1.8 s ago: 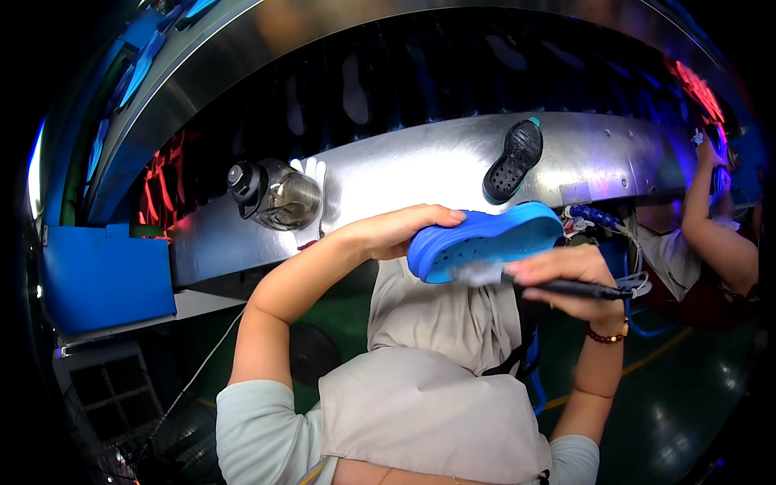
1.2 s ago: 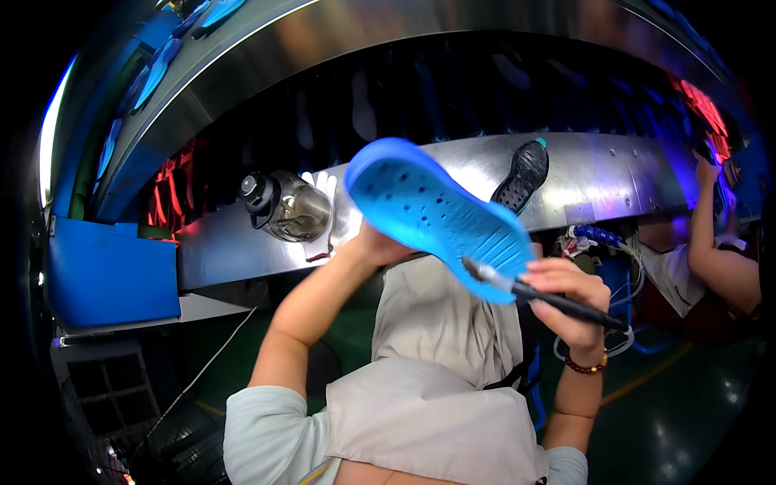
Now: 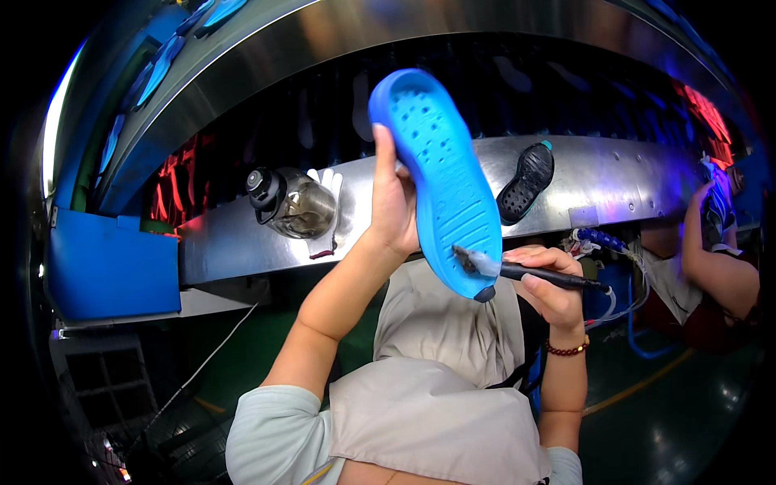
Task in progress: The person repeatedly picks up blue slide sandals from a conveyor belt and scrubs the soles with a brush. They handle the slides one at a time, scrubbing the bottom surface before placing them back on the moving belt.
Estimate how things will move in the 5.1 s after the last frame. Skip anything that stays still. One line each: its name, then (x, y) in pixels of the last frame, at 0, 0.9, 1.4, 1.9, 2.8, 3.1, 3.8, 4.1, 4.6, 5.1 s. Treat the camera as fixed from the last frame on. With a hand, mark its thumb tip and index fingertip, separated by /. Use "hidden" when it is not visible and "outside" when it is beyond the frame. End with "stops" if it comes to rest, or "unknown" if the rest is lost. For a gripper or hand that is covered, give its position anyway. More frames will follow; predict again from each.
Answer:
black-handled brush with hose: (529, 273) (519, 267) (525, 307) (544, 280) (556, 223) (584, 237) (563, 234) (558, 228) (552, 228) (561, 236)
blue sandal sole: (441, 182) (490, 156) (499, 251) (480, 245) outside outside stops
left hand: (373, 135)/(457, 137) (439, 162)/(478, 158) (479, 221)/(492, 233) (458, 220)/(470, 230) outside unknown
right hand: (523, 281)/(521, 262) (510, 274)/(509, 257) (509, 308)/(500, 295) (533, 292)/(527, 278) (568, 224)/(559, 214) (589, 233)/(584, 226) (572, 233)/(565, 228) (566, 225)/(559, 222) (561, 227)/(554, 223) (567, 233)/(561, 229)

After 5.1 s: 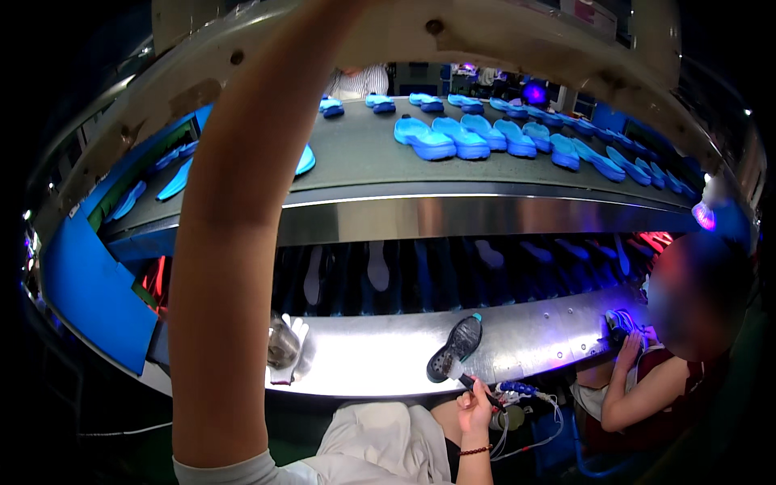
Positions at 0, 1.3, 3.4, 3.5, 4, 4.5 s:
black-handled brush with hose: (473, 384) (486, 392) (435, 416) (443, 394) (445, 397) (434, 411)
blue sandal sole: (424, 139) (347, 274) (368, 324) (372, 320) (385, 319) (438, 361)
left hand: outside (286, 317)/(343, 301) (318, 306)/(389, 307) (321, 300)/(392, 300) (335, 290)/(408, 299) (402, 355)/(422, 361)
right hand: (479, 382)/(473, 379) (487, 397)/(489, 384) (423, 424)/(419, 411) (431, 407)/(429, 394) (441, 405)/(438, 391) (421, 421)/(415, 406)

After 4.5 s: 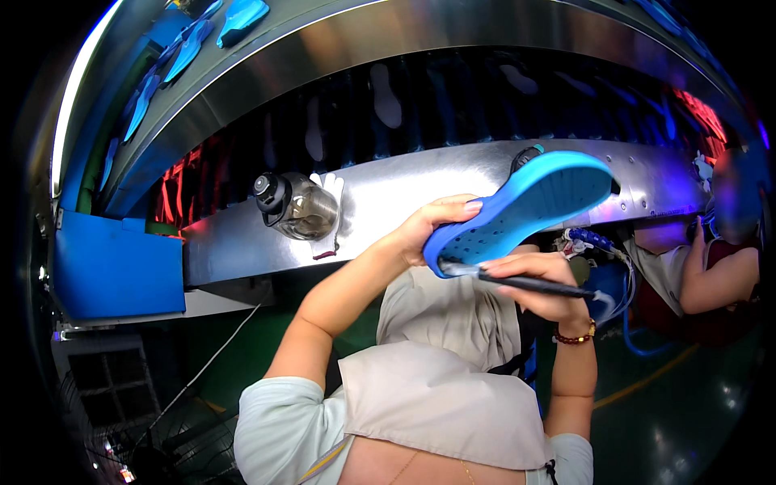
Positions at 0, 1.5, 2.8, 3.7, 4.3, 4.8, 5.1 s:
black-handled brush with hose: (519, 281) (490, 287) (507, 266) (510, 316) (544, 273) (533, 222) (499, 221)
blue sandal sole: (519, 212) (443, 206) (469, 151) (503, 244) (472, 235) (470, 211) (471, 215)
left hand: (472, 207)/(494, 211) (394, 173)/(463, 177) (417, 175)/(456, 158) (474, 212)/(493, 227) (448, 210)/(467, 221) (438, 200)/(469, 207) (453, 204)/(471, 204)
right hand: (504, 295)/(496, 276) (481, 274)/(479, 262) (495, 274)/(497, 254) (498, 311)/(486, 301) (530, 283)/(517, 265) (530, 215)/(526, 204) (485, 226)/(497, 201)

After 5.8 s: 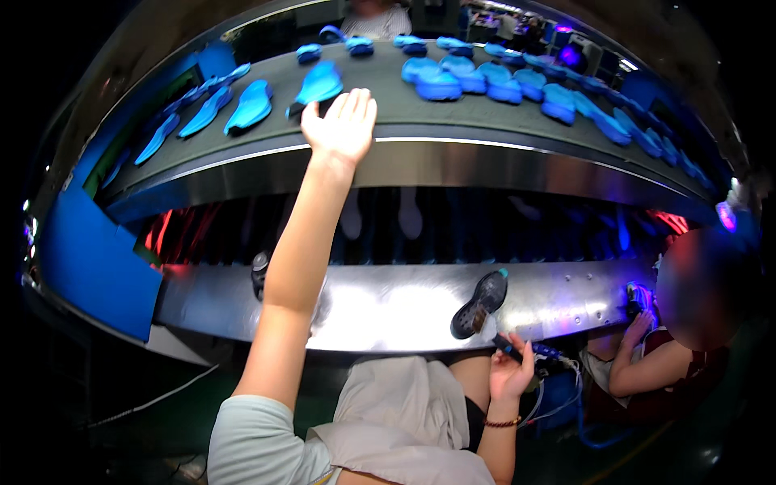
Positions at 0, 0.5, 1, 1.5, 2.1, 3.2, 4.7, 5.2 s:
black-handled brush with hose: (504, 344) (506, 348) (515, 369) (531, 362) (546, 352) (480, 380) (501, 367) (499, 362)
blue sandal sole: (430, 79) (424, 72) (506, 82) (528, 110) (446, 329) (443, 315) (453, 278) (494, 291)
left hand: (325, 98)/(355, 88) (453, 103)/(441, 89) (541, 118)/(530, 106) (522, 115)/(506, 112) (417, 295)/(463, 321) (413, 284)/(461, 301) (409, 251)/(474, 264) (455, 294)/(480, 296)
right hand: (531, 344)/(514, 334) (535, 354)/(519, 346) (540, 374)/(526, 363) (531, 369)/(535, 356) (548, 356)/(548, 345) (468, 374)/(468, 363) (494, 371)/(493, 355) (493, 364)/(489, 352)

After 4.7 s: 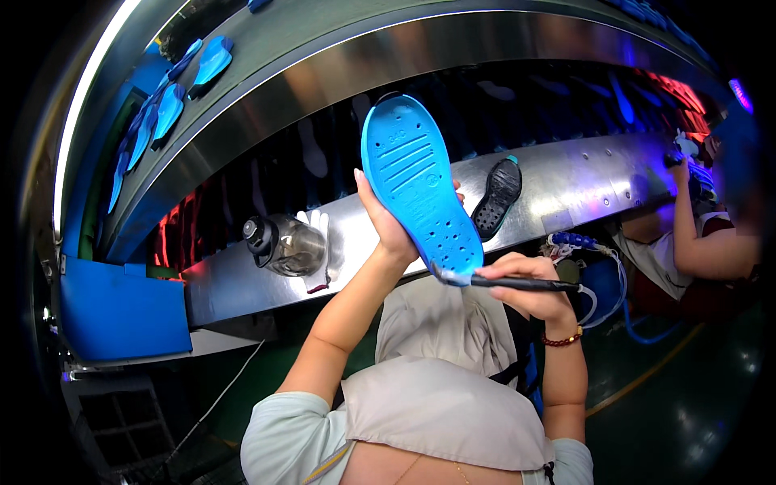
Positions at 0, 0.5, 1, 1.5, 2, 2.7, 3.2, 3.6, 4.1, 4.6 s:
black-handled brush with hose: (504, 283) (502, 276) (528, 275) (551, 278) (519, 237) (499, 292) (510, 244) (499, 256) (509, 260) (536, 266)
blue sandal sole: (420, 188) (477, 191) (500, 241) (479, 244) (447, 211) (426, 202) (453, 160) (462, 141) (476, 131) (498, 231)
left hand: (355, 173)/(440, 163) (428, 206)/(463, 199) (464, 228)/(484, 240) (440, 216)/(463, 234) (391, 177)/(459, 175) (363, 172)/(437, 157) (399, 157)/(457, 152) (410, 160)/(446, 146) (414, 140)/(454, 134) (474, 194)/(491, 215)
right hand: (498, 289)/(491, 270) (495, 280)/(487, 266) (516, 298)/(504, 285) (539, 283)/(528, 270) (513, 244)/(508, 228) (484, 288)/(477, 271) (514, 250)/(507, 233) (489, 257)/(486, 238) (496, 270)/(491, 253) (521, 275)/(512, 265)

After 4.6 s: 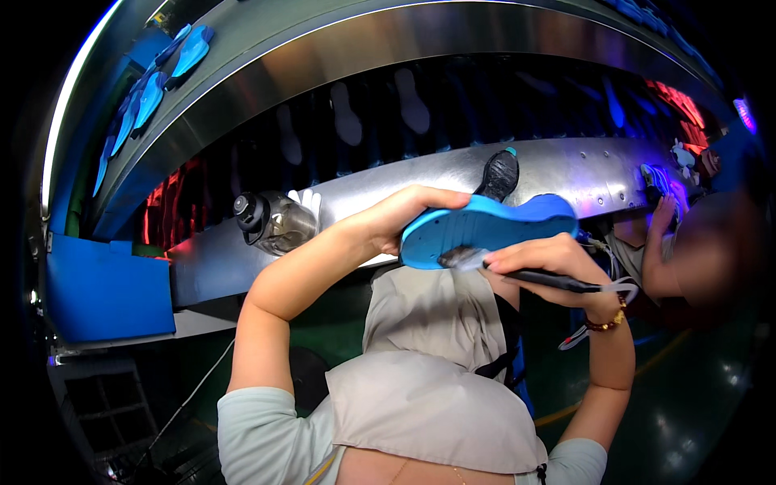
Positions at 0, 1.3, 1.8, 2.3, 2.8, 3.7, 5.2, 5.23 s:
black-handled brush with hose: (524, 274) (559, 234) (549, 241) (498, 206) (527, 203) (529, 199) (560, 225) (559, 225)
blue sandal sole: (487, 232) (309, 6) (278, 6) (278, 6) (278, 6) (278, 6) (247, 21) (250, 20)
black sole with teal tip: (498, 177) (498, 177) (498, 177) (498, 177) (498, 177) (512, 182) (520, 190) (520, 190)
left hand: (467, 197)/(482, 216) (254, 45)/(324, 3) (440, 215)/(429, 190) stops
right hand: (508, 281)/(500, 271) (568, 235)/(563, 225) (543, 240)/(546, 230) (499, 204)/(498, 198) (524, 201)/(522, 195) (532, 197)/(532, 194) (562, 232)/(561, 218) (561, 231)/(560, 218)

